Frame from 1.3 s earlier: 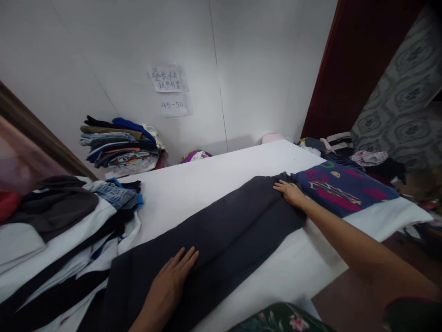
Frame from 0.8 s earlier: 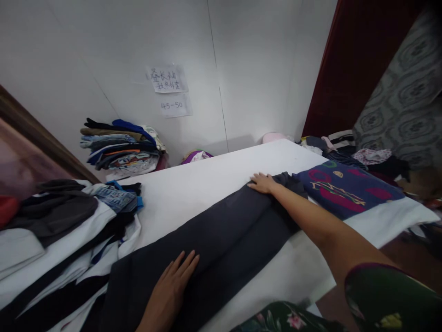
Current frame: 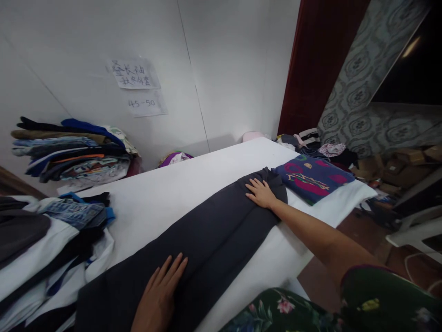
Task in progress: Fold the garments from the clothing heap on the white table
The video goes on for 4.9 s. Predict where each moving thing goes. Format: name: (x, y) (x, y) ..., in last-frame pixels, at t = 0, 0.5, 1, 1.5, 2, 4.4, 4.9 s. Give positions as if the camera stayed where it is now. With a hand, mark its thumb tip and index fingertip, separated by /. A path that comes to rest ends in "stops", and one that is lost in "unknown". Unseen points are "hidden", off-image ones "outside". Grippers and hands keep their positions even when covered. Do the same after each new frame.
dark gray trousers: (204, 240) (204, 240) (204, 240) (232, 243) (234, 246) (251, 197) (258, 196)
left hand: (162, 290)/(187, 259) (166, 311)/(170, 285) outside/(77, 331) (115, 293)/(91, 301) (117, 313)/(115, 306) (261, 151)/(255, 156) (227, 195)/(220, 186)
right hand: (247, 195)/(246, 186) (226, 210)/(223, 200) (220, 231)/(215, 216) stops

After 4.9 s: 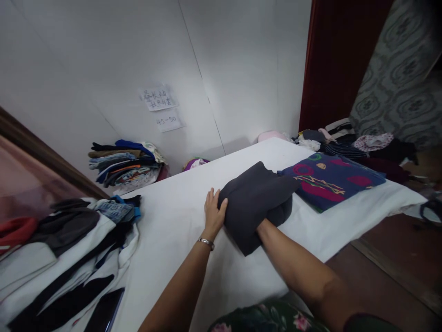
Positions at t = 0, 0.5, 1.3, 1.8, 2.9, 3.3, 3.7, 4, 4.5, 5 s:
dark gray trousers: (254, 201) (257, 204) (257, 206) (257, 208) (254, 207) (247, 206) (221, 223) (220, 226) (222, 223) (221, 221)
left hand: (224, 200)/(219, 191) (241, 208)/(235, 198) (226, 188)/(226, 193) (238, 175)/(237, 177) (211, 208)/(212, 210) (216, 208)/(215, 205) (180, 233)/(176, 227) (199, 271)/(194, 247) (194, 257)/(195, 239) (179, 271)/(194, 246)

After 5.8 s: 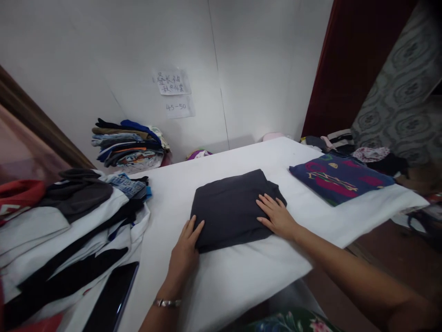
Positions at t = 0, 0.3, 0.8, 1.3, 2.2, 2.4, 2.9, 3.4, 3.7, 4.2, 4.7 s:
dark gray trousers: (234, 210) (234, 210) (238, 212) (239, 219) (241, 219) (240, 219) (238, 216) (238, 214) stops
left hand: (187, 249)/(203, 221) (197, 239)/(200, 219) (216, 183)/(215, 179) (220, 191)/(218, 187) (219, 187)/(217, 188) (218, 187)/(216, 189) (219, 185)/(217, 186) (226, 204)/(221, 195) (227, 202)/(222, 193) (189, 231)/(195, 213) (190, 227)/(200, 211)
right hand: (258, 217)/(255, 201) (257, 205)/(255, 194) (241, 176)/(243, 169) (248, 189)/(248, 186) (236, 183)/(245, 186) (237, 181)/(245, 180) (238, 192)/(239, 184) (237, 191)/(238, 183) (243, 197)/(244, 187) (289, 202)/(286, 188) (282, 212)/(269, 199)

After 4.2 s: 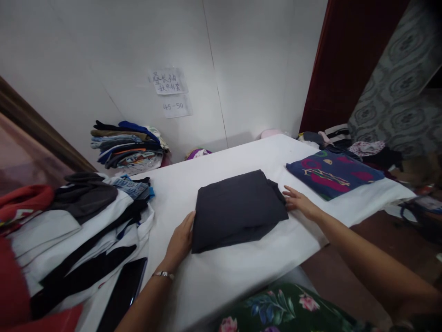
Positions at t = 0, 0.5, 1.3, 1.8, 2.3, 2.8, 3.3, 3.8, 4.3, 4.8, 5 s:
dark gray trousers: (237, 210) (236, 209) (238, 185) (246, 214) (245, 216) (247, 219) (249, 222) (248, 217) (247, 209) stops
left hand: (193, 229)/(197, 212) (193, 225)/(202, 209) (185, 176)/(192, 177) (205, 193)/(202, 197) (222, 178)/(221, 184) (224, 184)/(222, 187) (233, 183)/(228, 192) (231, 184)/(227, 189) (249, 243)/(243, 218) (263, 238)/(254, 213) (265, 233)/(255, 212)
right hand: (285, 198)/(283, 185) (279, 208)/(267, 196) (269, 150)/(265, 150) (264, 175)/(264, 174) (235, 179)/(235, 176) (233, 174)/(243, 181) (238, 183)/(243, 184) (243, 189)/(241, 187) (281, 227)/(269, 205) (277, 222)/(262, 211) (276, 216)/(263, 211)

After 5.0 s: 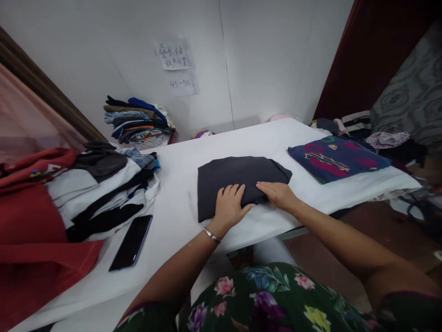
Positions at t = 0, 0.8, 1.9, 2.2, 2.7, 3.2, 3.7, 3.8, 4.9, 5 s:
left hand: (253, 205)/(246, 186) (246, 206)/(248, 190) (260, 208)/(262, 191) (263, 210)/(261, 191) (263, 211)/(261, 193) (262, 211)/(263, 191) (264, 210)/(263, 192) (263, 211)/(263, 192) (198, 195)/(210, 184) (199, 196)/(210, 186)
right hand: (266, 192)/(254, 187) (266, 193)/(254, 189) (265, 201)/(256, 182) (253, 198)/(247, 182) (215, 162)/(217, 156) (216, 166)/(222, 166) (219, 168)/(222, 169) (220, 166)/(222, 166) (281, 182)/(267, 174) (279, 181)/(268, 174)

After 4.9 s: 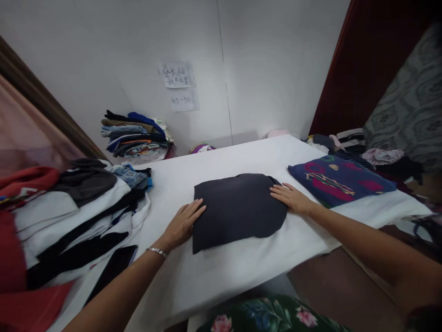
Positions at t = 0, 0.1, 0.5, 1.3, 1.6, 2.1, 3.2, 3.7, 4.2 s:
dark gray trousers: (239, 208) (239, 208) (237, 187) (241, 206) (241, 207) (240, 210) (243, 213) (244, 215) (244, 211)
left hand: (193, 221)/(207, 207) (195, 222)/(208, 210) (196, 194)/(195, 181) (206, 190)/(210, 197) (208, 192)/(207, 199) (230, 180)/(225, 174) (244, 175)/(238, 180) (236, 178)/(230, 180) (239, 189)/(236, 182)
right hand: (285, 205)/(269, 196) (282, 204)/(269, 195) (278, 174)/(273, 170) (272, 173)/(274, 174) (266, 190)/(265, 176) (245, 179)/(244, 168) (245, 174)/(244, 174) (238, 179)/(246, 180) (244, 170)/(242, 170)

